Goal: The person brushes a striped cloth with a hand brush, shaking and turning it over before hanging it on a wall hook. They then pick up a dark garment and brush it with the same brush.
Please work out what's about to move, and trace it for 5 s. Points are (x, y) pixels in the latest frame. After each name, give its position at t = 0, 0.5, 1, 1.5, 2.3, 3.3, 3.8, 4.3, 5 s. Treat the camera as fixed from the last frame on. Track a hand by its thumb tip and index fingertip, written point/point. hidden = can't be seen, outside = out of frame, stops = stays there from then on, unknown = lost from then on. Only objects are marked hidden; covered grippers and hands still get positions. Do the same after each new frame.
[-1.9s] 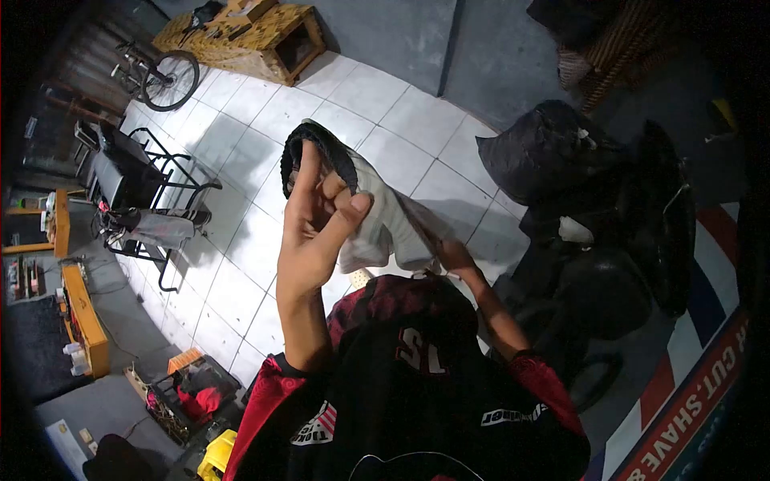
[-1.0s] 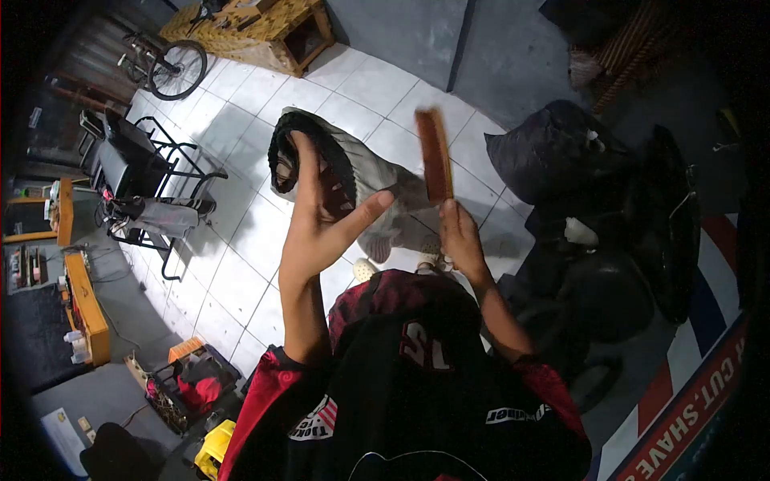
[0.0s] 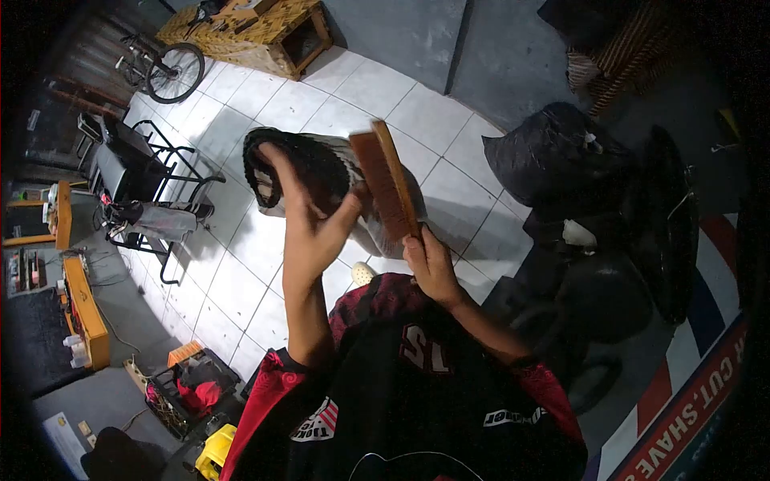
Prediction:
white striped cloth with black collar: (340, 178) (346, 184) (339, 189) (342, 179) (367, 208) (367, 198) (418, 204) (415, 209) (410, 200)
wooden hand brush: (387, 190) (427, 174) (418, 228) (376, 196) (394, 225) (437, 258) (408, 212) (445, 181) (435, 211)
left hand: (367, 193)/(277, 144) (332, 164)/(242, 168) (318, 163)/(233, 177) (318, 147)/(252, 154) (325, 181)/(319, 136) (298, 197)/(318, 152) (404, 171)/(405, 126) (381, 172)/(391, 167) (371, 164)/(355, 158)
right hand: (412, 238)/(412, 238) (441, 222)/(433, 223) (427, 243)/(434, 251) (391, 245)/(395, 231) (416, 239)/(418, 232) (449, 266)/(455, 262) (407, 245)/(402, 222) (458, 220)/(448, 226) (449, 234)/(449, 236)

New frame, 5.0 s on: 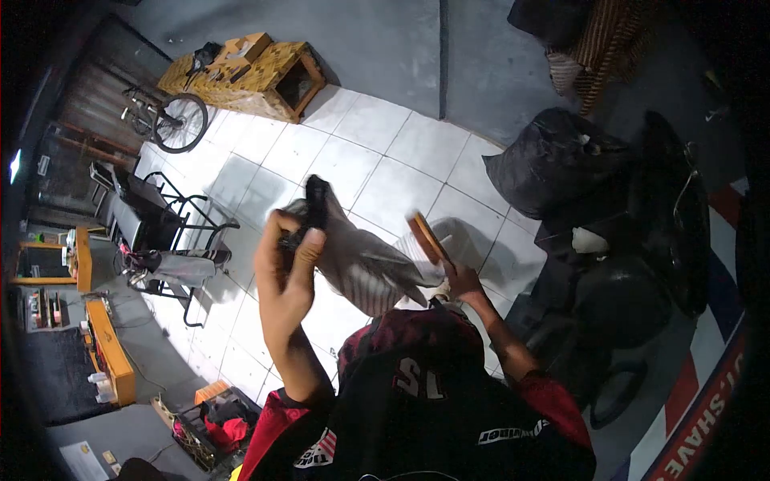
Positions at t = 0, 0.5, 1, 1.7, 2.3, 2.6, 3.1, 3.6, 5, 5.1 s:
white striped cloth with black collar: (361, 259) (309, 238) (358, 256) (377, 265) (353, 271) (362, 256) (310, 252) (336, 265) (336, 310) (320, 322)
wooden hand brush: (431, 244) (418, 272) (378, 196) (405, 185) (432, 259) (424, 216) (416, 271) (361, 205) (374, 253) (378, 282)
left hand: (320, 232)/(310, 226) (219, 223)/(214, 206) (291, 203)/(297, 190) (348, 210)/(348, 204) (348, 257)/(313, 206) (327, 268)/(330, 240) (252, 222)/(254, 216) (321, 243)/(304, 258) (309, 279)/(290, 292) (258, 278)/(262, 298)
right hand: (446, 266)/(448, 266) (432, 291)/(434, 283) (398, 275)/(409, 257) (443, 238)/(432, 252) (439, 277)/(450, 283) (450, 249)/(444, 265) (421, 293)/(424, 285) (408, 273)/(407, 270) (426, 278)/(429, 297) (412, 286)/(429, 304)

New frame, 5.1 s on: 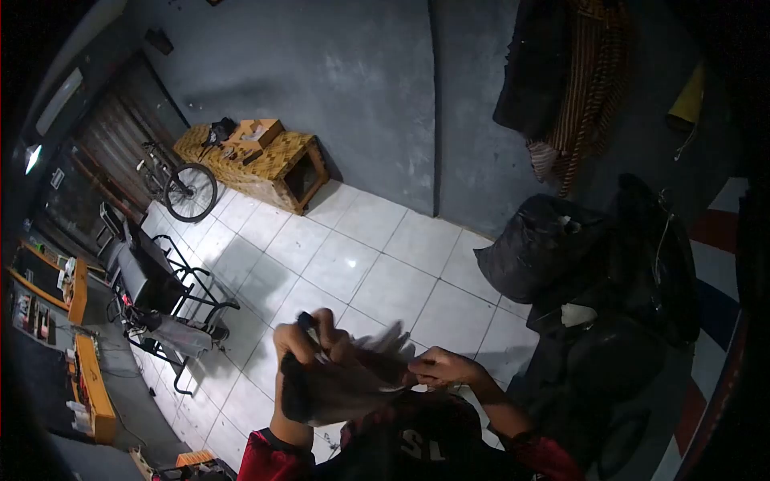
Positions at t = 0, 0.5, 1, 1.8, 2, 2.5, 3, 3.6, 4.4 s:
white striped cloth with black collar: (349, 382) (349, 343) (331, 339) (359, 337) (366, 345) (388, 365) (353, 380) (369, 386) (367, 336)
wooden hand brush: (383, 364) (418, 291) (423, 354) (434, 353) (423, 311) (401, 300) (382, 312) (397, 346) (422, 321)
left hand: (306, 347)/(302, 364) (314, 327)/(299, 332) (300, 306)/(267, 304) (325, 286)/(306, 292) (346, 301)/(338, 307) (378, 363)/(378, 356) (330, 375)/(342, 385) (316, 400)/(312, 399) (337, 409)/(327, 399)
right hand: (412, 367)/(427, 382) (439, 337)/(433, 355) (435, 369)/(441, 369) (441, 369)/(447, 370) (423, 351)/(424, 347) (394, 361)/(392, 349) (378, 374)/(386, 371) (437, 364)/(434, 349) (466, 354)/(463, 349)

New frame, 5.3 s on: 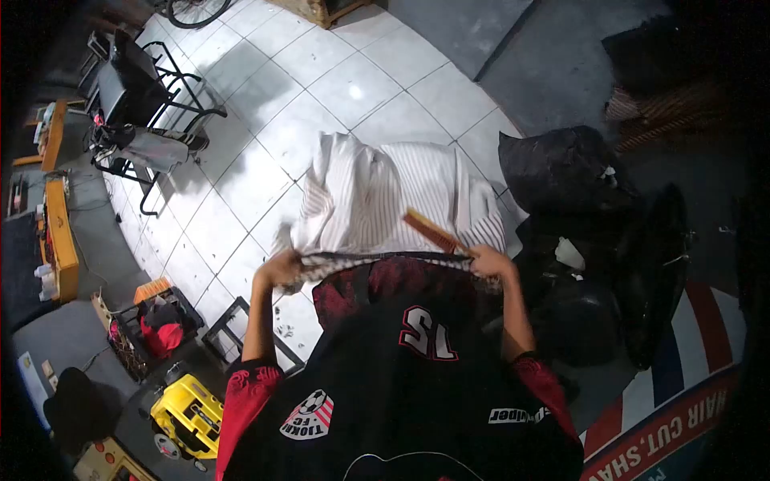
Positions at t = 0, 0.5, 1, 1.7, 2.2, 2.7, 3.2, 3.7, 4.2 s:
white striped cloth with black collar: (391, 202) (389, 202) (392, 224) (389, 234) (390, 235) (399, 188) (393, 180) (408, 212) (403, 175)
wooden hand brush: (438, 236) (578, 152) (442, 261) (440, 237) (431, 263) (480, 134) (500, 169) (508, 196) (541, 90)
left hand: (302, 259)/(301, 260) (301, 202)/(292, 170) (311, 271)/(312, 274) (337, 278)/(332, 277) (344, 288)/(341, 288) (313, 158)/(314, 148) (326, 237)/(320, 229) (322, 246)/(311, 241) (263, 123)/(267, 104)
right hand: (477, 263)/(469, 257) (509, 184)/(517, 176) (479, 292)/(472, 281) (447, 266)/(452, 270) (446, 280)/(448, 279) (494, 172)/(497, 176) (501, 205)/(505, 213) (496, 229)/(498, 234) (554, 164)/(561, 144)

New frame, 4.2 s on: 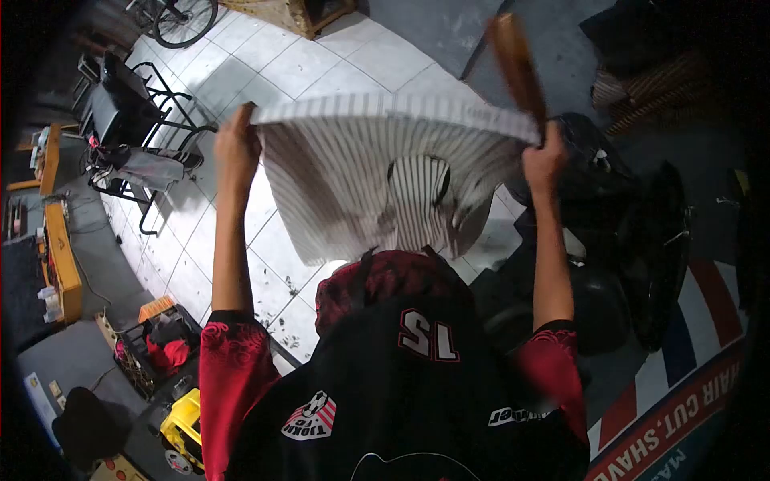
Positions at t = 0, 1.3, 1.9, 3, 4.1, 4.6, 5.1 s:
white striped cloth with black collar: (387, 168) (390, 206) (370, 209) (387, 166) (383, 206) (394, 199) (393, 140)
wooden hand brush: (519, 75) (534, 155) (459, 214) (516, 168) (501, 154) (490, 169) (592, 202)
left hand: (250, 130)/(253, 111) (244, 190)/(249, 166) (266, 226)/(272, 219) (308, 240)/(299, 218) (235, 202)/(239, 175) (247, 200)/(256, 182) (254, 199)/(248, 170)
right hand: (539, 147)/(544, 126) (530, 208)/(534, 188) (489, 243)/(492, 233) (515, 209)/(518, 208) (516, 212)/(520, 202) (523, 207)/(527, 195) (541, 195)/(546, 182)

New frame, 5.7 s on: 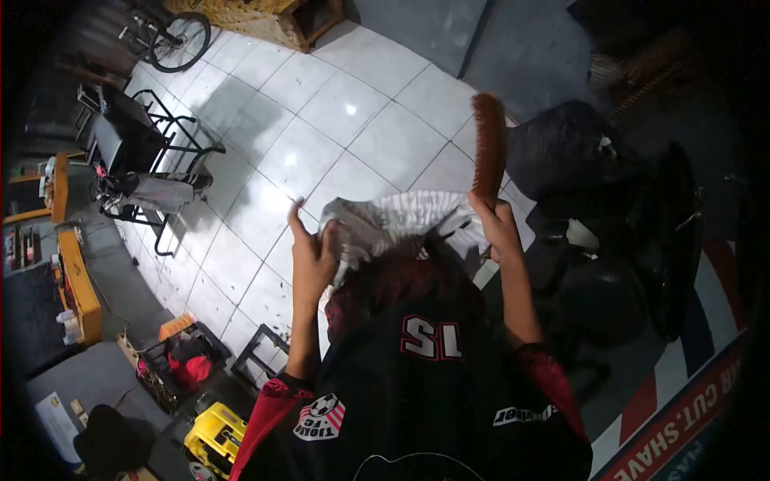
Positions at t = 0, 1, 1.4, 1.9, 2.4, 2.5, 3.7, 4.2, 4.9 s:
white striped cloth with black collar: (399, 222) (475, 196) (475, 145) (502, 126) (519, 170) (536, 170) (522, 173) (465, 250) (350, 364)
wooden hand brush: (487, 154) (431, 181) (475, 236) (458, 152) (511, 172) (559, 143) (442, 207) (482, 161) (424, 247)
left hand: (332, 231)/(327, 218) (431, 180)/(439, 175) (425, 125)/(434, 106) (497, 133)/(495, 115) (481, 151)/(484, 128) (512, 157)/(508, 130) (497, 159)/(496, 137) (448, 212)/(443, 208) (309, 333)/(326, 330)
right hand: (473, 197)/(475, 214) (460, 243)/(462, 223) (479, 250)/(485, 251) (476, 210)/(472, 196) (520, 210)/(514, 218) (550, 196)/(539, 208) (469, 247)/(470, 236) (478, 237)/(476, 238) (445, 278)/(443, 284)

